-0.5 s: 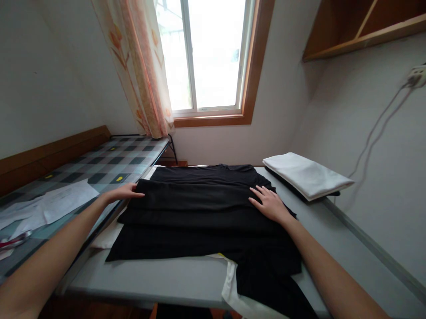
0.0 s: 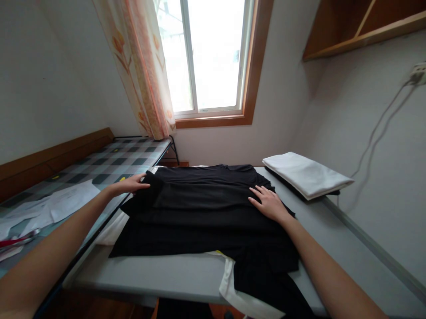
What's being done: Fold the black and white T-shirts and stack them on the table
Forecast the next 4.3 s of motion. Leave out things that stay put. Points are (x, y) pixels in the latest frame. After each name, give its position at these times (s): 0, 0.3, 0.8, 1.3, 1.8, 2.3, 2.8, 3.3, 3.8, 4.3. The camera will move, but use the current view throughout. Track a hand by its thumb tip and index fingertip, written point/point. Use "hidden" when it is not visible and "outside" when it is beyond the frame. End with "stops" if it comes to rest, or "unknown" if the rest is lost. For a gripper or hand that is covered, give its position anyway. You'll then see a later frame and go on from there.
plain black T-shirt: (203, 204) (222, 204) stops
left hand: (154, 186)/(152, 178) (192, 193)/(192, 176) (202, 197)/(206, 186) (205, 189)/(202, 182) (206, 197)/(205, 184) (205, 196)/(206, 187) (178, 184)/(173, 194) (181, 185)/(175, 188) (181, 185)/(177, 185) (181, 185)/(177, 184)

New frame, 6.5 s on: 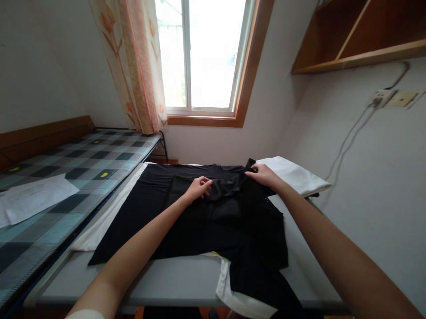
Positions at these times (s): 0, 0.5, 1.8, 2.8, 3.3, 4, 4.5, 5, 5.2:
plain black T-shirt: (223, 195) (210, 196) (205, 198) (203, 198) (210, 196) (237, 194) (215, 194) stops
left hand: (211, 180)/(211, 184) (214, 193)/(209, 179) (199, 197)/(202, 195) (213, 200)/(212, 187) (214, 201)/(213, 187) (215, 190)/(217, 185) (207, 189)/(202, 174) (204, 187)/(204, 179) (203, 185)/(202, 176)
right hand: (243, 174)/(243, 173) (217, 186)/(218, 177) unknown

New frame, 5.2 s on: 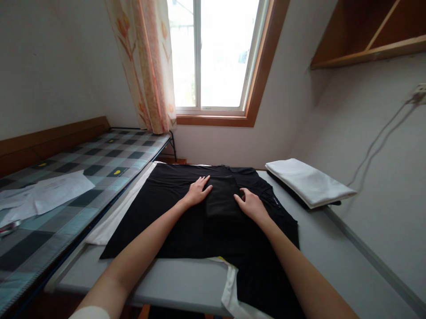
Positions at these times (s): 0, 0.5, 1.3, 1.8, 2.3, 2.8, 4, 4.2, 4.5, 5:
plain black T-shirt: (222, 199) (224, 198) (230, 192) (238, 196) (238, 195) (232, 198) (307, 176) (311, 176) stops
black T-shirt with LIFE print: (200, 223) (200, 223) (200, 223) (200, 223) (200, 223) (200, 223) (200, 223) (200, 223) (200, 223) (212, 208)
left hand: (211, 187)/(210, 177) (208, 184)/(205, 177) (214, 193)/(213, 184) (234, 217)/(238, 209) (234, 205)/(236, 202) (205, 180)/(209, 184) (216, 188)/(214, 193) (217, 192)/(215, 194) (216, 194)/(216, 193) (193, 207)/(190, 192)
right hand: (235, 195)/(239, 190) (241, 195)/(245, 177) (223, 206)/(224, 192) (255, 184)/(257, 198) (256, 182)/(251, 199) (248, 193)/(252, 185) (318, 181)/(322, 179) (341, 181)/(346, 173) (270, 196)/(268, 191) (250, 205)/(251, 193)

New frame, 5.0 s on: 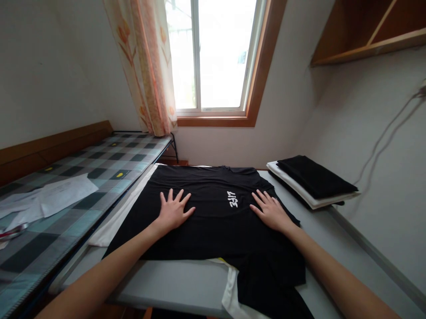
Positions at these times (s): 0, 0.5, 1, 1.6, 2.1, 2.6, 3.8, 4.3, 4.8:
black T-shirt with LIFE print: (212, 209) (209, 194) (209, 188) stops
white T-shirt: (230, 294) (243, 269) (241, 248) (240, 248) (240, 246) (240, 241) (246, 229) stops
left hand: (194, 208)/(191, 193) (184, 190)/(183, 180) (186, 181)/(184, 173) (176, 188)/(175, 180) (177, 187)/(175, 179) (177, 186)/(175, 178) (205, 203)/(208, 200) (226, 217)/(240, 221) (233, 224)/(238, 224)
right hand: (251, 206)/(252, 194) (246, 190)/(248, 181) (249, 183)/(251, 177) (259, 193)/(259, 187) (257, 193)/(255, 187) (258, 192)/(257, 186) (252, 205)/(256, 209) (252, 209)/(257, 212) (266, 220)/(264, 212)

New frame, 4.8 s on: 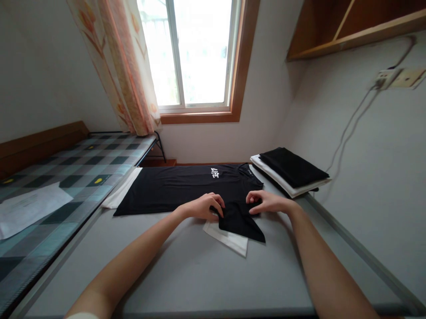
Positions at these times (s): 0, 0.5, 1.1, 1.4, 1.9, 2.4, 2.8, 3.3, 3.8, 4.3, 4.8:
left hand: (218, 221)/(223, 220) (220, 214)/(221, 210) (209, 195)/(212, 183) (207, 202)/(217, 205) (208, 194)/(211, 187) (221, 208)/(220, 205) (220, 205)/(219, 205) (219, 200)/(218, 201) (221, 207)/(220, 209) (215, 195)/(213, 191) (216, 203)/(219, 199)
right hand: (249, 213)/(248, 205) (253, 207)/(251, 207) (248, 195)/(243, 192) (247, 200)/(240, 196) (240, 187)/(237, 176) (242, 192)/(243, 188) (250, 184)/(252, 190) (257, 175)/(258, 182) (253, 190)/(257, 197) (249, 188)/(253, 192) (240, 192)/(235, 189)

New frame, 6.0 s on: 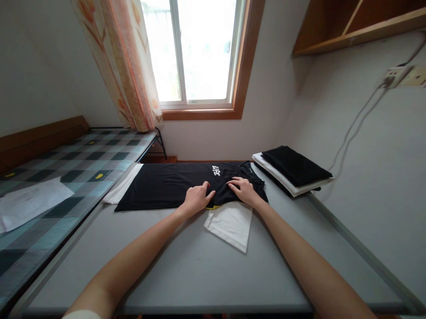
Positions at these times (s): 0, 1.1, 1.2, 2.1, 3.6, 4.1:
left hand: (215, 192)/(210, 189) (220, 197)/(214, 199) (219, 197)/(214, 200) (221, 200)/(215, 206) (213, 187)/(214, 181) (221, 181)/(225, 177)
right hand: (230, 185)/(227, 184) (256, 184)/(257, 190) (254, 184)/(256, 191) (252, 184)/(252, 184) (251, 184)/(249, 182) (252, 184)/(250, 181)

